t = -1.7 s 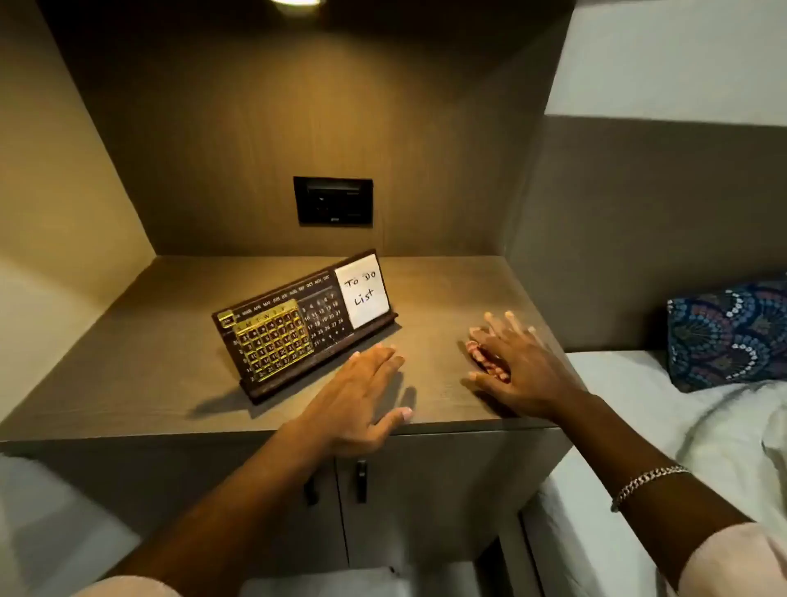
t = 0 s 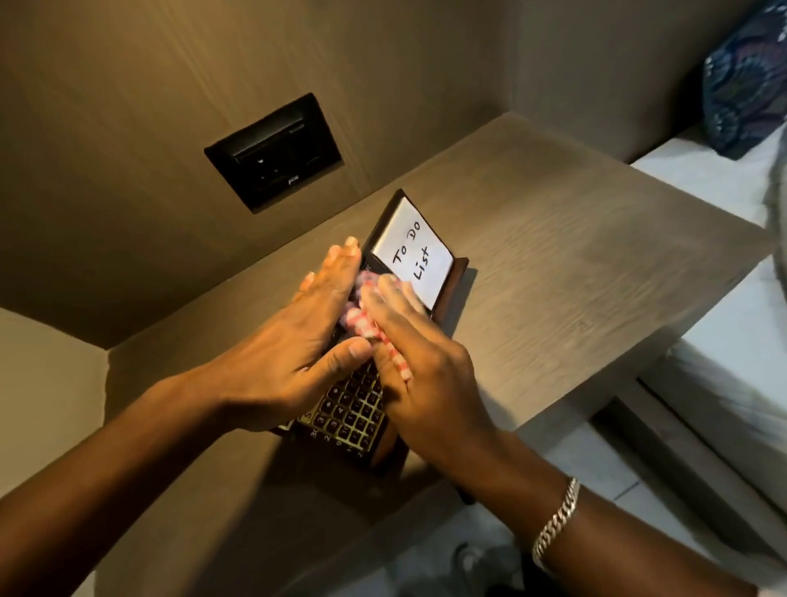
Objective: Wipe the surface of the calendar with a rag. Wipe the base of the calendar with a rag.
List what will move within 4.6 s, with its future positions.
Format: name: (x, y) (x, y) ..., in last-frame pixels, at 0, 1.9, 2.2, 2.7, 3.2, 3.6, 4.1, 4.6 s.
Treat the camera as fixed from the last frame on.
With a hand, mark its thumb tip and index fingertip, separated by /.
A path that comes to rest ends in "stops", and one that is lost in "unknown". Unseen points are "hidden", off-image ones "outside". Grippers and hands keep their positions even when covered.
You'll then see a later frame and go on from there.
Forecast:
red and white checked rag: (373, 326) (417, 401) (419, 385) (433, 371) (415, 343) (410, 337) (427, 338) (430, 366)
left hand: (369, 344)/(361, 243) (383, 363)/(374, 254) (384, 362)/(377, 254) (387, 368)/(382, 256) (393, 375)/(392, 263) (392, 372)/(396, 263) (397, 380)/(393, 257) (402, 379)/(394, 256)
right hand: (376, 349)/(366, 286) (430, 420)/(416, 381) (429, 401)/(425, 370) (439, 387)/(436, 351) (419, 343)/(406, 303) (410, 333)/(397, 299) (433, 333)/(419, 304) (430, 361)/(417, 332)

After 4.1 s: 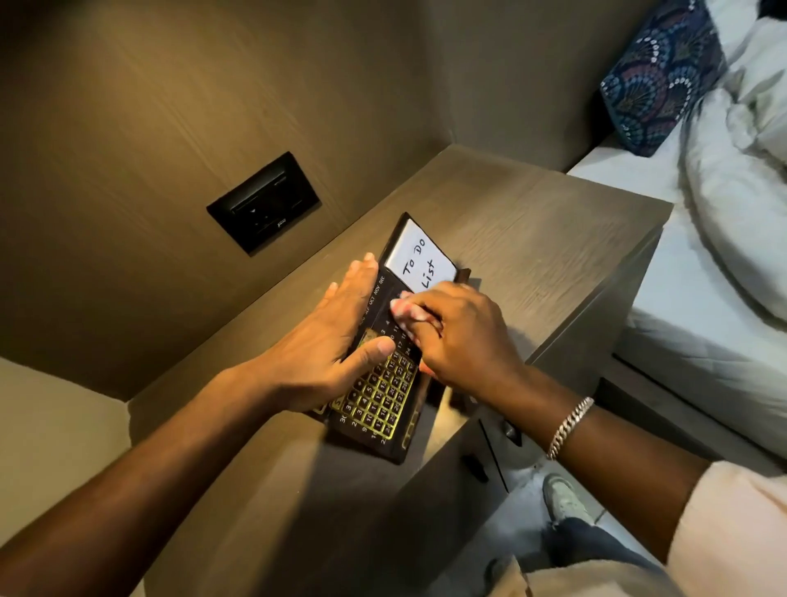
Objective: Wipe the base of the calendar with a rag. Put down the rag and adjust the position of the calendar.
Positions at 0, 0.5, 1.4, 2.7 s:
red and white checked rag: (413, 318) (419, 339) (483, 271) (595, 210)
left hand: (394, 341)/(377, 258) (398, 340)/(377, 258) (391, 314)/(380, 247) (375, 430)/(355, 424)
right hand: (418, 316)/(403, 296) (419, 339)/(405, 320) (467, 248)/(447, 228) (477, 280)/(450, 264)

